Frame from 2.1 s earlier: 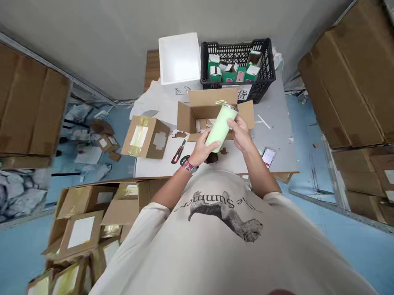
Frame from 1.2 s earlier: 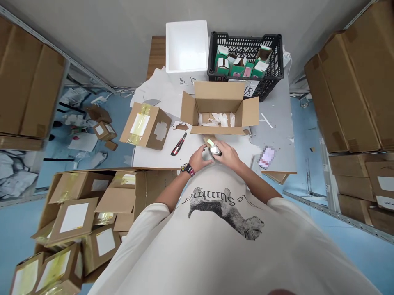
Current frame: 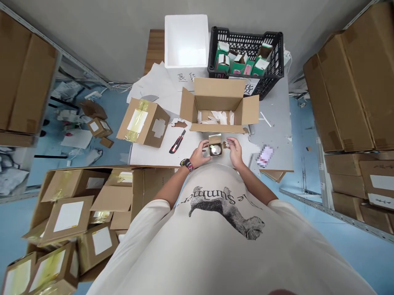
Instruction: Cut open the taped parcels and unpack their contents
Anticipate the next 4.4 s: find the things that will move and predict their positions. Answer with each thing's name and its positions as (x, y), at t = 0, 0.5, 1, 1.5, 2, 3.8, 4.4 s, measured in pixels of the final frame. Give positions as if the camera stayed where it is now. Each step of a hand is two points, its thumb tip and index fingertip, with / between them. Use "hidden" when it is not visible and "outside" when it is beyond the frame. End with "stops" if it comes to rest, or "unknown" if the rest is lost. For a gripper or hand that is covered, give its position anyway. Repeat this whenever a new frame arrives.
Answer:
green and white product box: (215, 147) (215, 151) (215, 149) (235, 109) (272, 11) (257, 48) (251, 60)
left hand: (211, 159)/(210, 141) (208, 152)/(211, 145) (215, 157)/(214, 147) (229, 125)/(230, 106) (261, 44)/(265, 18) (253, 68)/(252, 48) (246, 69)/(248, 48)
right hand: (230, 143)/(224, 139) (217, 160)/(215, 143) (213, 155)/(214, 144) (230, 123)/(242, 97) (257, 33)/outside unknown

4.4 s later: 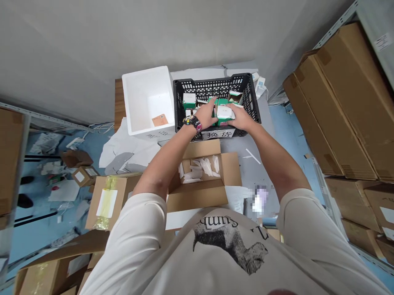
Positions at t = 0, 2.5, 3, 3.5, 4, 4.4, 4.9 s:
open cardboard box with white packing: (201, 173) hidden hidden outside hidden hidden hidden
cardboard parcel with yellow tape: (111, 202) (111, 202) (111, 202) (111, 202) (111, 202) (119, 205) (122, 195)

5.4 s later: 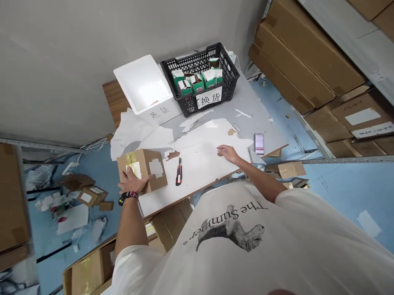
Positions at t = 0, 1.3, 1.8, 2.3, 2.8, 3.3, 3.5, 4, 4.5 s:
cardboard parcel with yellow tape: (142, 171) (210, 142) (210, 147) (209, 140) (208, 152) (211, 148) (205, 152) (202, 151) (212, 147)
left hand: (155, 174)/(130, 168) (197, 142)/(193, 143) (199, 153)/(197, 152) (195, 154)/(195, 152) (191, 163)/(194, 165) (204, 156)/(198, 152) (182, 160)/(190, 158) (187, 165)/(188, 165) (186, 169)/(180, 167)
right hand: (217, 151)/(217, 150) (227, 138)/(224, 132) (227, 144)/(225, 140) (228, 140)/(226, 139) (225, 146)/(224, 144) (229, 145)/(227, 143) (224, 148)/(217, 140) (224, 150)/(220, 143) (228, 144)/(230, 139)

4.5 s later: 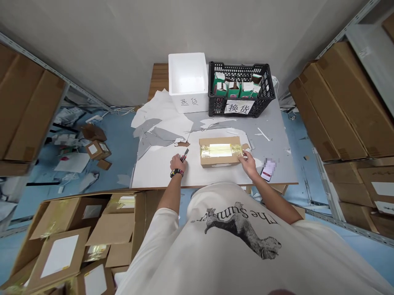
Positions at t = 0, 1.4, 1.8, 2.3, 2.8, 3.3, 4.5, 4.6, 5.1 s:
cardboard parcel with yellow tape: (220, 152) (208, 150) stops
red and black utility knife: (183, 157) (232, 140) (203, 146) (197, 146) (228, 147) (239, 151) (246, 153) (244, 153) (240, 152)
left hand: (187, 161)/(183, 157) (198, 154)/(186, 144) (198, 155)/(192, 149) (199, 155)/(192, 150) (199, 156)/(193, 153) (199, 156)/(193, 155) (219, 149)/(218, 136) stops
right hand: (237, 154)/(240, 151) (230, 144)/(231, 144) (206, 150)/(199, 146) (203, 146)/(198, 146) (229, 149)/(228, 148) (244, 153)/(240, 151) (248, 157)/(244, 149) (244, 156)/(242, 149) (244, 154)/(242, 146)

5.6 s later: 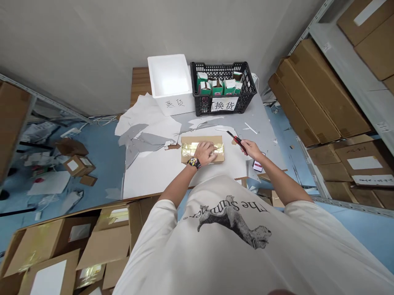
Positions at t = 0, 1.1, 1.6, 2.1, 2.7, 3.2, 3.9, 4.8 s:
cardboard parcel with yellow tape: (203, 149) (201, 150) (200, 149) (202, 148) (209, 147) (215, 146) stops
red and black utility knife: (238, 142) (232, 145) (234, 154) (229, 133) (185, 152) (186, 158) (189, 155) (169, 163)
left hand: (216, 154)/(217, 150) (219, 161)/(218, 149) (219, 159)/(216, 147) (213, 143)/(205, 134) (187, 154)/(187, 158) (184, 158)/(186, 156) (187, 157)/(188, 153) (171, 164)/(167, 158)
right hand: (240, 139)/(238, 146) (235, 142)/(233, 144) (237, 155)/(236, 153) (230, 139)/(224, 137) (198, 162)/(200, 147) (203, 165)/(200, 150) (202, 162)/(198, 147) (204, 150)/(198, 141)

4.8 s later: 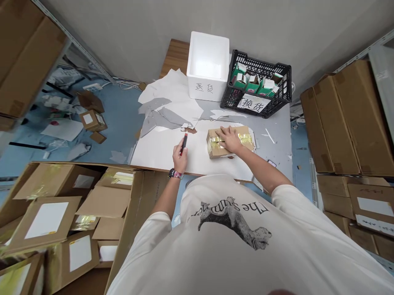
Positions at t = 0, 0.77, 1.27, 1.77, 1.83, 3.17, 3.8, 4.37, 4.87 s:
cardboard parcel with yellow tape: (230, 142) (231, 141) (230, 142) (228, 142) (228, 142) (226, 150) (221, 146) (222, 146) (219, 143)
red and black utility knife: (183, 143) (204, 145) (188, 148) (181, 150) (181, 150) (181, 150) (175, 135) (243, 133) (238, 132)
left hand: (186, 145)/(183, 138) (199, 150)/(202, 144) (185, 154)/(185, 147) (208, 140)/(207, 141) (213, 139)/(210, 141) (194, 158)/(196, 148) (176, 133)/(183, 136) (210, 147)/(202, 134) (204, 139)/(201, 132)
right hand: (219, 142)/(216, 131) (219, 140)/(215, 132) (218, 140)/(216, 132) (245, 135)/(245, 136) (245, 135)/(244, 137) (252, 152)/(250, 148) (235, 141)/(238, 134) (246, 140)/(244, 136) (241, 139)/(240, 135)

